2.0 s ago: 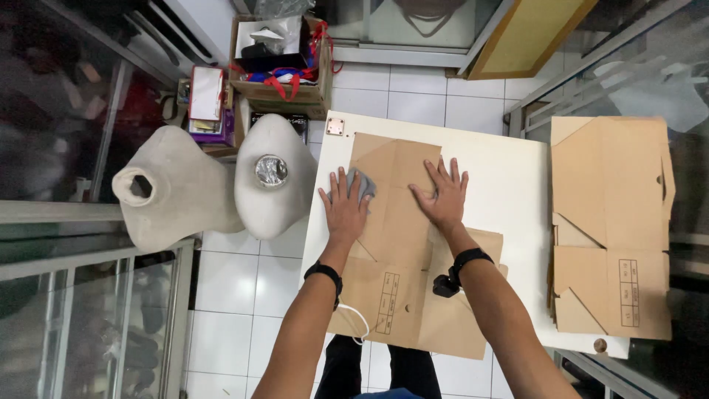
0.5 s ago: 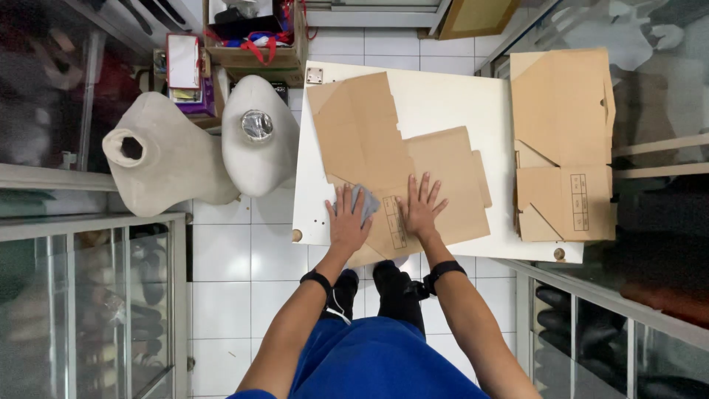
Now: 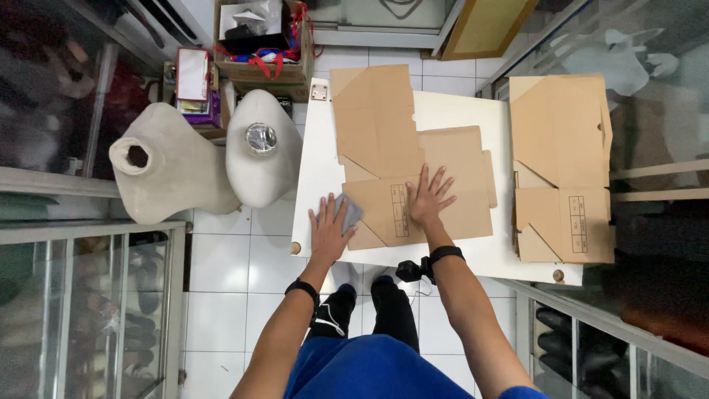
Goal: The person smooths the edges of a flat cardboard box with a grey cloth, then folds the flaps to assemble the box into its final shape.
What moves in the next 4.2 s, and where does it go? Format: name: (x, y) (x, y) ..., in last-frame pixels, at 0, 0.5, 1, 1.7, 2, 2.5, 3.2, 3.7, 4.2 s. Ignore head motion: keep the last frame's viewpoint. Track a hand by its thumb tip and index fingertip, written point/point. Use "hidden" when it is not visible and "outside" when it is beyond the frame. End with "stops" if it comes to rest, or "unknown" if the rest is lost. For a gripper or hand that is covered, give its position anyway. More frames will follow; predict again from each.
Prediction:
brown cardboard box: (401, 166) (396, 170) (402, 173) (385, 164) (393, 159) (401, 164) (509, 139) (462, 144) (375, 179)
grey cloth: (348, 212) (335, 213) (342, 220) (363, 222) (365, 218) (400, 222) (475, 165) (411, 168) (308, 209)
left hand: (356, 227)/(344, 199) (346, 226)/(328, 199) (347, 230)/(331, 207) (353, 234)/(357, 208) (354, 232)/(357, 204) (392, 235)/(396, 206) (466, 176)/(468, 148) (397, 184)/(404, 143) (306, 219)/(305, 188)
right hand: (407, 183)/(426, 165) (416, 244)/(439, 224) (414, 254)/(434, 234) (436, 215)/(470, 225) (445, 207)/(468, 209) (462, 221)/(499, 211) (553, 197)/(569, 175) (444, 202)/(442, 175) (341, 241)/(343, 219)

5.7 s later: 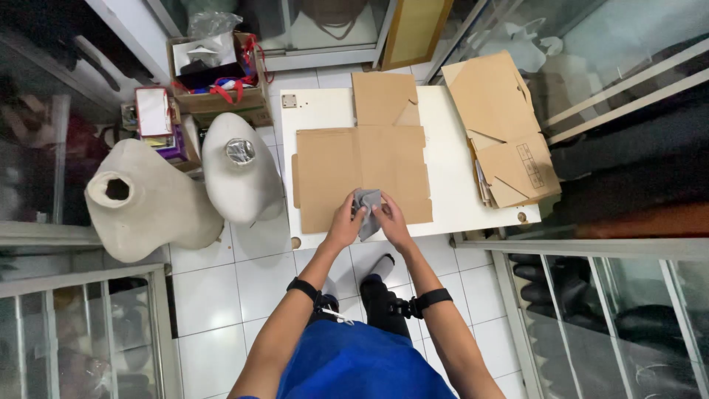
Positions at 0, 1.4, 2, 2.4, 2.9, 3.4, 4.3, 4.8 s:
brown cardboard box: (371, 164) (369, 145) (370, 144) (369, 147) (363, 141) (360, 138) (362, 146) (357, 144)
grey cloth: (367, 212) (401, 177) (401, 177) (393, 172) (378, 176) (346, 125) (321, 161) (283, 133)
left hand: (364, 209)/(359, 191) (369, 165)/(359, 152) (371, 163)/(361, 149) (362, 166)/(357, 149) (344, 165)/(338, 148) (341, 166)/(335, 150) (307, 171)/(297, 155) (303, 175)/(293, 158)
right hand: (375, 207)/(378, 192) (422, 140)/(418, 128) (427, 145)/(441, 127) (385, 192)/(380, 172) (375, 187)/(376, 165) (344, 136)/(347, 111) (322, 171)/(327, 151) (290, 139)/(281, 126)

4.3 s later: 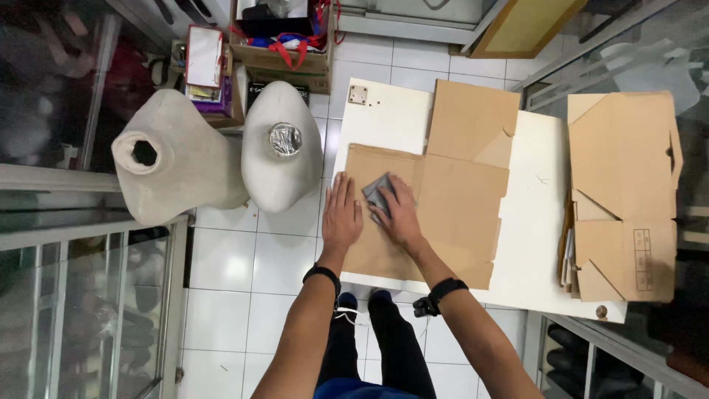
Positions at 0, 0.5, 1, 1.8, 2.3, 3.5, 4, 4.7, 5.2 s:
brown cardboard box: (434, 194) (429, 189) (424, 189) (426, 184) (432, 185) (433, 181) (436, 178) (441, 178) (455, 175)
grey cloth: (378, 194) (340, 144) (362, 179) (371, 170) (394, 183) (377, 189) (375, 161) (359, 230) (425, 237)
left hand: (357, 202)/(350, 179) (351, 203)/(344, 179) (350, 204)/(343, 180) (353, 201)/(345, 178) (355, 202)/(346, 178) (389, 224)/(390, 196) (404, 179)/(393, 146) (390, 253)/(379, 220) (448, 265)/(444, 230)
right hand: (376, 205)/(387, 183) (347, 152)/(340, 134) (367, 193)/(360, 171) (375, 187)/(365, 160) (396, 190)/(403, 163) (407, 191)/(403, 169) (416, 197)/(422, 174) (436, 199)/(437, 181) (460, 232)/(463, 214)

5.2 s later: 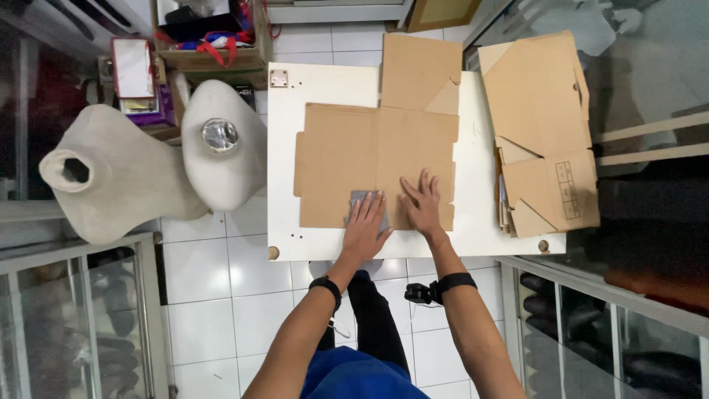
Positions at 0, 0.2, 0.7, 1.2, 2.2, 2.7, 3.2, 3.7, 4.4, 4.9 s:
brown cardboard box: (388, 144) (387, 147) (391, 142) (385, 141) (387, 142) (386, 142) (385, 142) (372, 174) (368, 200) (362, 196)
grey cloth: (366, 206) (397, 207) (387, 210) (376, 125) (428, 166) (381, 132) (421, 159) (408, 185) (410, 197) (383, 143)
left hand: (391, 229)/(383, 197) (408, 233)/(410, 203) (372, 170)/(369, 151) (365, 174)/(365, 155) (379, 175)/(375, 153) (371, 171)/(366, 149) (374, 171)/(364, 147) (373, 211)/(354, 180) (372, 168)/(359, 141) (361, 165)/(353, 143)
right hand: (401, 197)/(402, 180) (410, 197)/(410, 181) (389, 209)/(390, 185) (377, 126)/(383, 98) (430, 161)/(448, 140) (381, 124)/(387, 100) (422, 153)/(432, 129) (392, 196)/(415, 163) (396, 211)/(409, 179) (373, 142)/(379, 113)

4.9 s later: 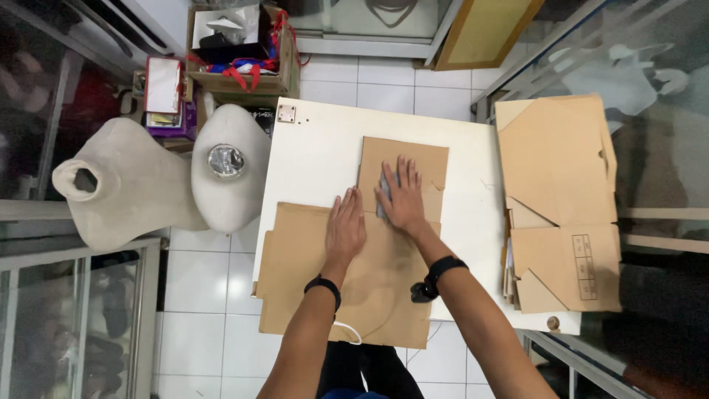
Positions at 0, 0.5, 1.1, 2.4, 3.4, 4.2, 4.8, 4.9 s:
grey cloth: (387, 193) (377, 171) (362, 178) (414, 210) (454, 180) (456, 179) (465, 225) (465, 225)
left hand: (360, 214)/(355, 190) (354, 216)/(351, 191) (351, 214)/(350, 192) (370, 222)/(354, 195) (367, 218)/(355, 193) (367, 216)/(356, 190) (348, 228)/(334, 201) (342, 243)/(328, 211)
right hand: (376, 190)/(386, 161) (376, 160)/(382, 138) (359, 164)/(361, 139) (412, 161)/(419, 139) (445, 189)/(455, 167) (449, 192)/(455, 169) (407, 266)/(432, 246) (403, 263)/(430, 245)

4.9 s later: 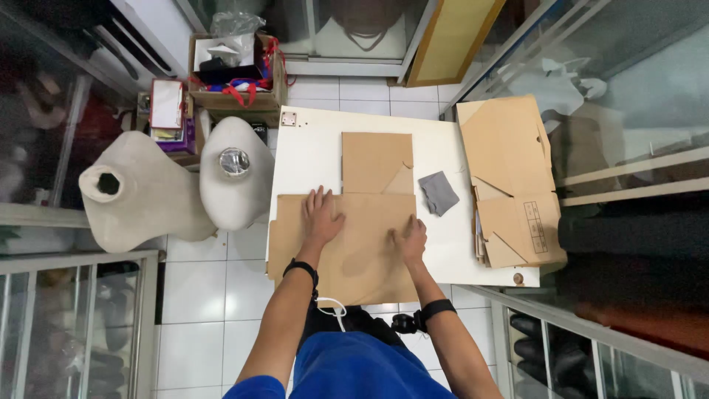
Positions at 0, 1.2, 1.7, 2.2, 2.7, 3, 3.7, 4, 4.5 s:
brown cardboard box: (351, 225) (344, 237) (346, 233) (339, 217) (332, 213) (326, 208) (315, 197) stops
left hand: (341, 212)/(329, 186) (335, 202)/(329, 189) (304, 213)/(298, 199) (291, 223)/(280, 215) (300, 195)/(286, 185) (320, 186)/(288, 167) (305, 195)/(294, 170) (312, 197)/(306, 176) (309, 199)/(303, 175)
right hand: (393, 230)/(414, 214) (389, 225)/(387, 217) (404, 225)/(419, 205) (387, 181)/(405, 164) (380, 200)/(391, 175) (389, 205)/(397, 194) (366, 206)/(378, 182) (357, 182)/(386, 162) (362, 213)/(385, 160)

